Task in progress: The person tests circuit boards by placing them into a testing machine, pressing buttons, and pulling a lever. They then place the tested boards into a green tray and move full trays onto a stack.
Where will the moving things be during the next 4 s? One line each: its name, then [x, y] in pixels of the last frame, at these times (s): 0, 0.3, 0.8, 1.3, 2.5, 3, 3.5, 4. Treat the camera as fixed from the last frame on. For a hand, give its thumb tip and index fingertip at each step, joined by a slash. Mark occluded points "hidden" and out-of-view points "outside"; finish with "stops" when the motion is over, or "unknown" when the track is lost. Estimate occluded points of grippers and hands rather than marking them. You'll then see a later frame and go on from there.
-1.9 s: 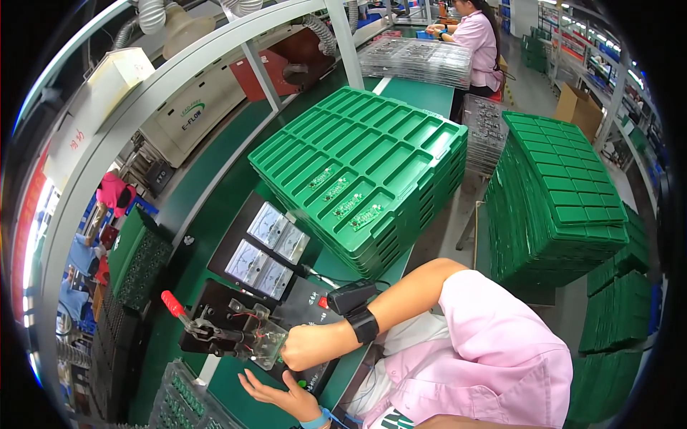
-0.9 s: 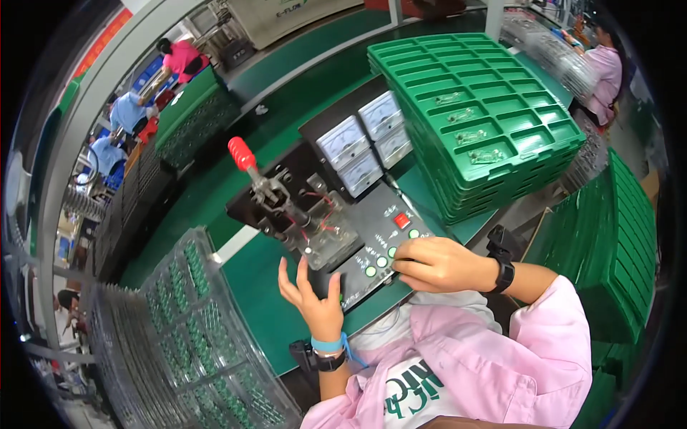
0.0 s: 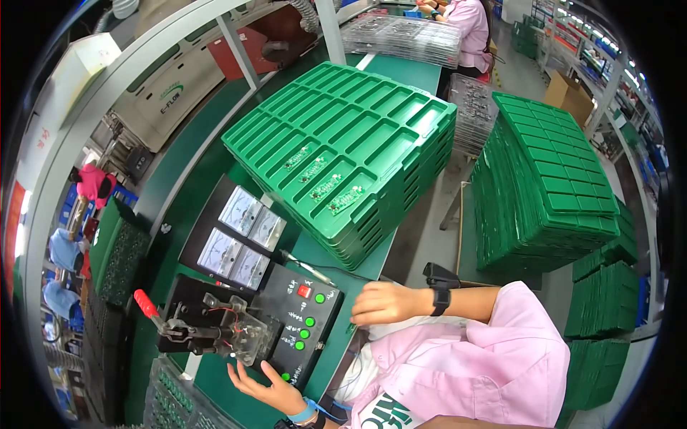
small green circuit board: [352, 325] [323, 129] [280, 143] stops
left hand: [261, 363]/[238, 361] [260, 363]/[238, 361] [264, 360]/[241, 360] [260, 394]/[230, 393] [195, 405]/[173, 386] [191, 406]/[168, 384] [190, 398]/[181, 390] [186, 396]/[175, 388]
right hand: [365, 317]/[356, 316] [334, 146]/[326, 117] [282, 143]/[279, 131] [270, 126]/[274, 125] [334, 299]/[329, 301] [327, 316]/[320, 316] stops

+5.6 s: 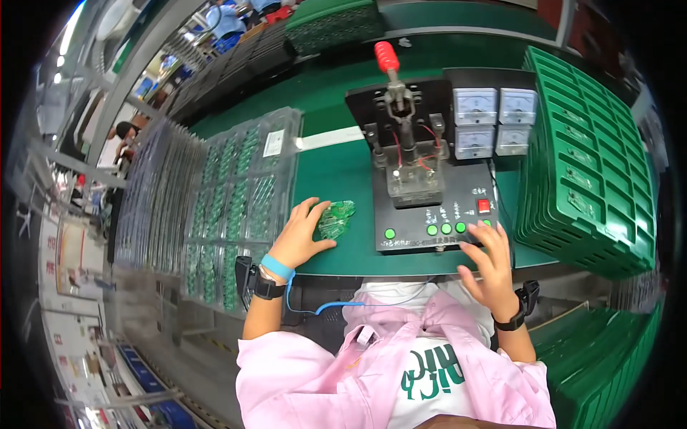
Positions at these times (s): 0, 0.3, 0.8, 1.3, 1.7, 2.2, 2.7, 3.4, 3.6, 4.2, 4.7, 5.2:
small green circuit board: hidden [326, 236] [405, 194] [409, 191] [411, 193] [412, 196] [412, 196] [412, 196] [412, 196] [415, 204] [510, 247] [570, 91]
small green circuit board: hidden hidden [338, 248] [338, 248] [338, 248] [338, 248] [338, 248] [338, 248] [331, 251] [332, 233] [410, 197] [414, 198]
red-handled clamp lever: [386, 57] [386, 57] [386, 57] [386, 57] [386, 57] [386, 57] [386, 57] [367, 37] [376, 61] stops
left hand: [327, 240]/[324, 207] [330, 247]/[330, 235] [399, 222]/[410, 203] [434, 235]/[417, 198] [445, 213]/[423, 152] [398, 224]/[376, 189] [403, 235]/[378, 196] [359, 240]/[335, 218] [340, 258]/[328, 244] [341, 242]/[339, 229] [417, 224]/[421, 203] [436, 255]/[427, 213]
right hand: [461, 271]/[466, 244] [449, 256]/[448, 233] [448, 255]/[446, 234] unknown

